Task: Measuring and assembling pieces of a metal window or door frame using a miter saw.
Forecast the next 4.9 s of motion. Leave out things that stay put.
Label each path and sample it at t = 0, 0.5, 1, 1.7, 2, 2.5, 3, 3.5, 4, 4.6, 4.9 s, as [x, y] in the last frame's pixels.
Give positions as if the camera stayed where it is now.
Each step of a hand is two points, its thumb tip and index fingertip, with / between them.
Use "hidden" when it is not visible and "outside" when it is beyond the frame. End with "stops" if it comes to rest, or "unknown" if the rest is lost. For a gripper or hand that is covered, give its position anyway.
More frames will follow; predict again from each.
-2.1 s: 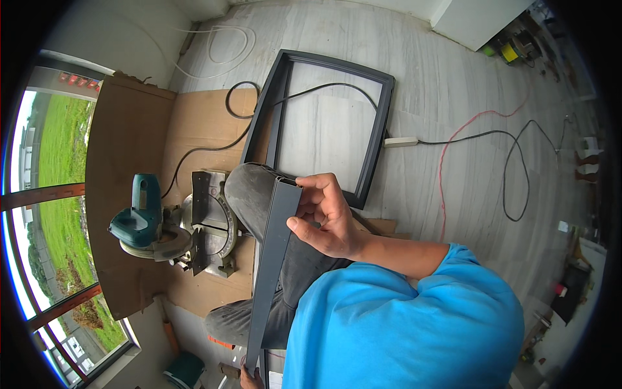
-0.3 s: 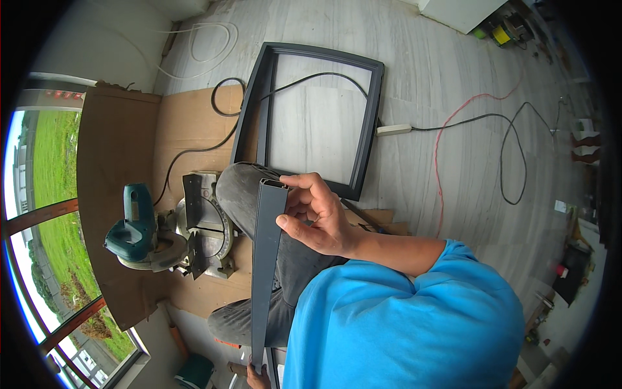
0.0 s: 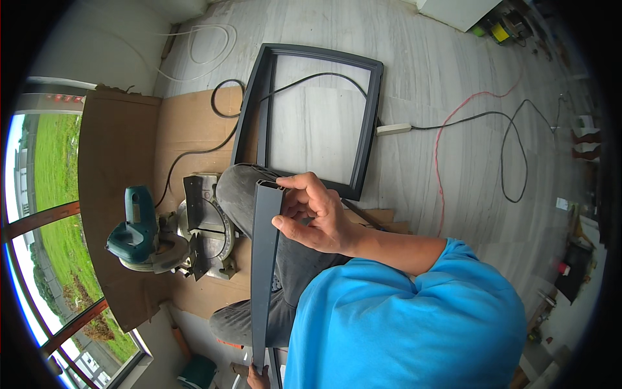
dark gray aluminum profile: [262, 267] [259, 268] [260, 272] [199, 259] [221, 249] [218, 257] [217, 272] [208, 265] [210, 264] [205, 256] [206, 257]
teal and beige Makita miter saw: [148, 240] [148, 240] [148, 240] [148, 240] [148, 240] [148, 240] [148, 240] [148, 240] [148, 240] [154, 242] [180, 227]
left hand: [265, 367]/[254, 363] [264, 366]/[254, 364] [268, 367]/[256, 364] [221, 333]/[207, 330] [222, 297]/[216, 298] [222, 280]/[216, 284] [221, 278]/[207, 283] [214, 268]/[202, 269] [212, 266]/[203, 267] stops
right hand: [278, 221]/[282, 186] [275, 217]/[279, 186] [272, 207]/[269, 189] [207, 85]/[206, 89] [235, 84]/[236, 86] [215, 149]/[224, 141] [239, 253]/[244, 240] [216, 153]/[221, 144] [182, 128]/[186, 121] [127, 250]/[115, 233] [188, 235]/[175, 225]

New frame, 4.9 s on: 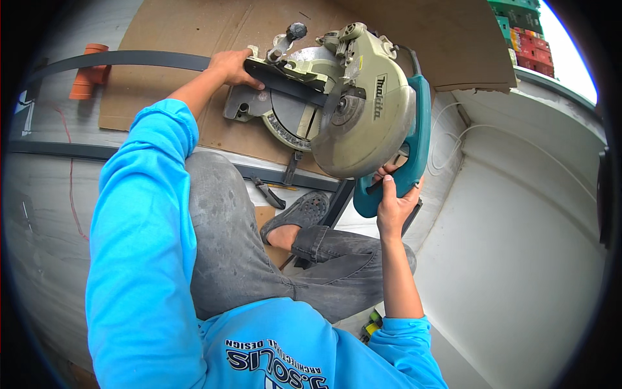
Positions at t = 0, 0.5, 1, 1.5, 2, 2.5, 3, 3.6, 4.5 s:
right hand: [388, 175]/[405, 163] [379, 177]/[395, 166] [377, 177]/[393, 167] [384, 180]/[395, 167] [442, 172]/[417, 159] [384, 172]/[395, 163] [381, 171]/[388, 170] [389, 170]/[397, 163] [383, 171]/[389, 168]

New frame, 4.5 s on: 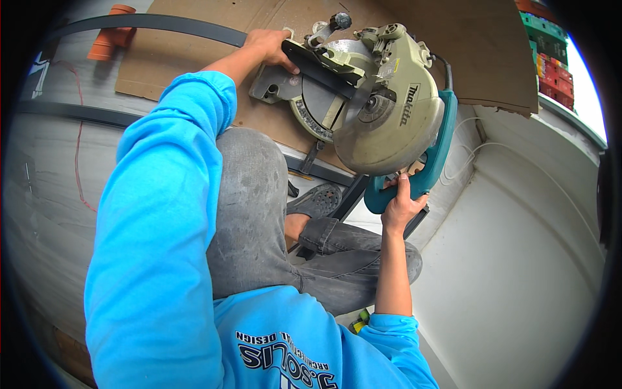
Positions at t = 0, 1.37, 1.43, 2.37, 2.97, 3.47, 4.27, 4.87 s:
dark gray aluminum profile: [300, 58] [280, 63] [296, 64] [290, 55] [330, 80] [393, 135] [528, 82] [402, 25]
long dark aluminum offcut: hidden hidden hidden hidden hidden [133, 4] outside outside
teal and beige Makita miter saw: [394, 119] [392, 109] [405, 117] [413, 119] [458, 108] stops
left hand: [294, 72]/[285, 41] [271, 66]/[269, 34] [274, 65]/[272, 34] [273, 58]/[270, 31] [202, 31]/[198, 7] [184, 42]/[181, 25] [506, 195]/[512, 168] [345, 67]/[347, 52]
right hand: [405, 174]/[411, 172] [385, 168]/[399, 167] [385, 169]/[400, 166] [390, 162]/[409, 159] [412, 140]/[399, 137] [387, 127]/[380, 125] [397, 130]/[422, 110] [422, 45]/[450, 50]

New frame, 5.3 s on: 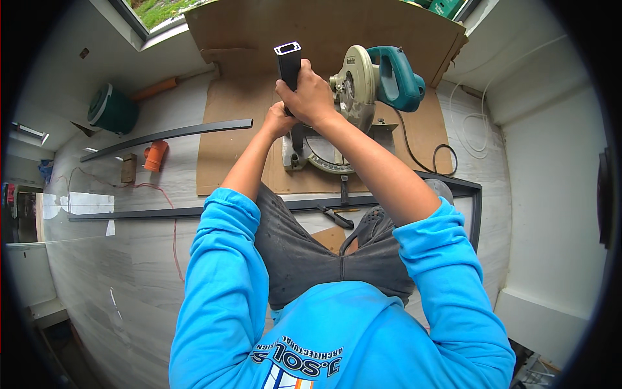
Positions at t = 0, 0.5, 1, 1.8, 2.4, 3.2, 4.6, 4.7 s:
dark gray aluminum profile: [290, 78] [287, 70] [285, 68] [281, 71] [273, 101] [253, 105] [127, 109] [126, 118]
rectangular dark metal window frame: [442, 214] [442, 214] [442, 214] [442, 214] [442, 214] [442, 226] [399, 204] [392, 185]
left hand: [303, 116]/[299, 109] [303, 113]/[300, 104] [301, 111]/[297, 103] [297, 115]/[292, 108] [230, 165]/[223, 159] [223, 179]/[221, 174] [134, 162]/[137, 168] [137, 169]/[140, 175]
right hand: [280, 84]/[298, 71] [275, 78]/[295, 72] [272, 77]/[292, 68] [271, 82]/[288, 77] [460, 190]/[467, 186] [418, 244]/[420, 238] [427, 332]/[427, 313] [424, 317]/[425, 298]

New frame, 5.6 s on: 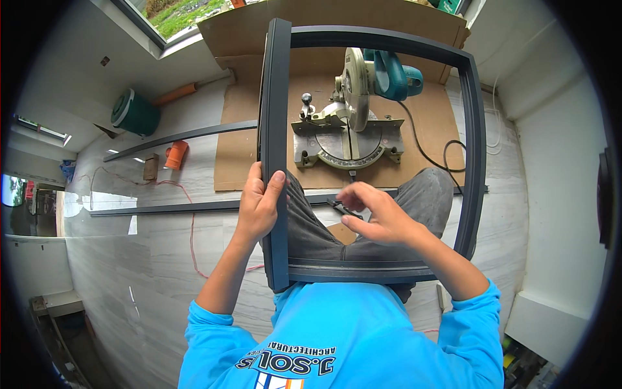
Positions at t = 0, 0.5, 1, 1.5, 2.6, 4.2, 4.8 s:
dark gray aluminum profile: [277, 156] [289, 161] [294, 172] [287, 162] [282, 168] [195, 107] [345, 184]
dark aluminum channel strip: hidden hidden [236, 180] [251, 226] hidden hidden hidden
rectangular dark metal window frame: [374, 156] [369, 163] [368, 173] [370, 159] [371, 162] [372, 167] [372, 167]
metal file with blue handle: hidden hidden hidden hidden hidden [361, 310] [506, 268]
left hand: [280, 171]/[281, 170] [289, 171]/[296, 166] [224, 163]/[235, 160] [259, 237]/[248, 232] [267, 235]/[262, 228] [228, 64]/[233, 34] [349, 198]/[332, 183]
right hand: [346, 222]/[344, 199] [288, 149]/[290, 140] [292, 145]/[284, 134] [286, 142]/[279, 134] [281, 143]/[286, 131] [357, 306]/[361, 303] [498, 277]/[513, 265]

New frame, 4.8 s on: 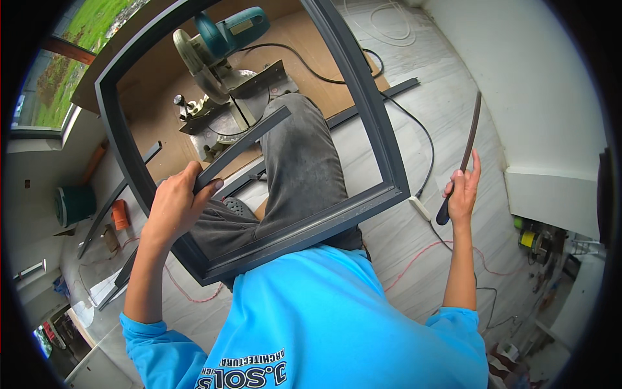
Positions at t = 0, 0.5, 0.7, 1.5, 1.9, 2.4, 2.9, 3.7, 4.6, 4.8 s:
dark gray aluminum profile: [207, 176] [226, 171] [227, 170] [73, 170] [86, 145] [68, 152] [41, 202] [131, 179] [147, 172] [143, 155]
metal file with blue handle: [466, 159] [315, 127] [313, 126] [182, 173] [170, 159] [140, 156] [409, 59] hidden hidden hidden
left hand: [217, 186]/[196, 182] [230, 182]/[212, 179] [231, 180]/[213, 177] unknown
right hand: [461, 172]/[474, 151] [325, 151]/[319, 124] [324, 150]/[318, 124] [185, 233]/[191, 187] [168, 202]/[169, 179] [191, 183]/[148, 162] [391, 106]/[392, 56] [391, 230]/[392, 227] [128, 134]/[138, 103] [117, 130]/[130, 100]

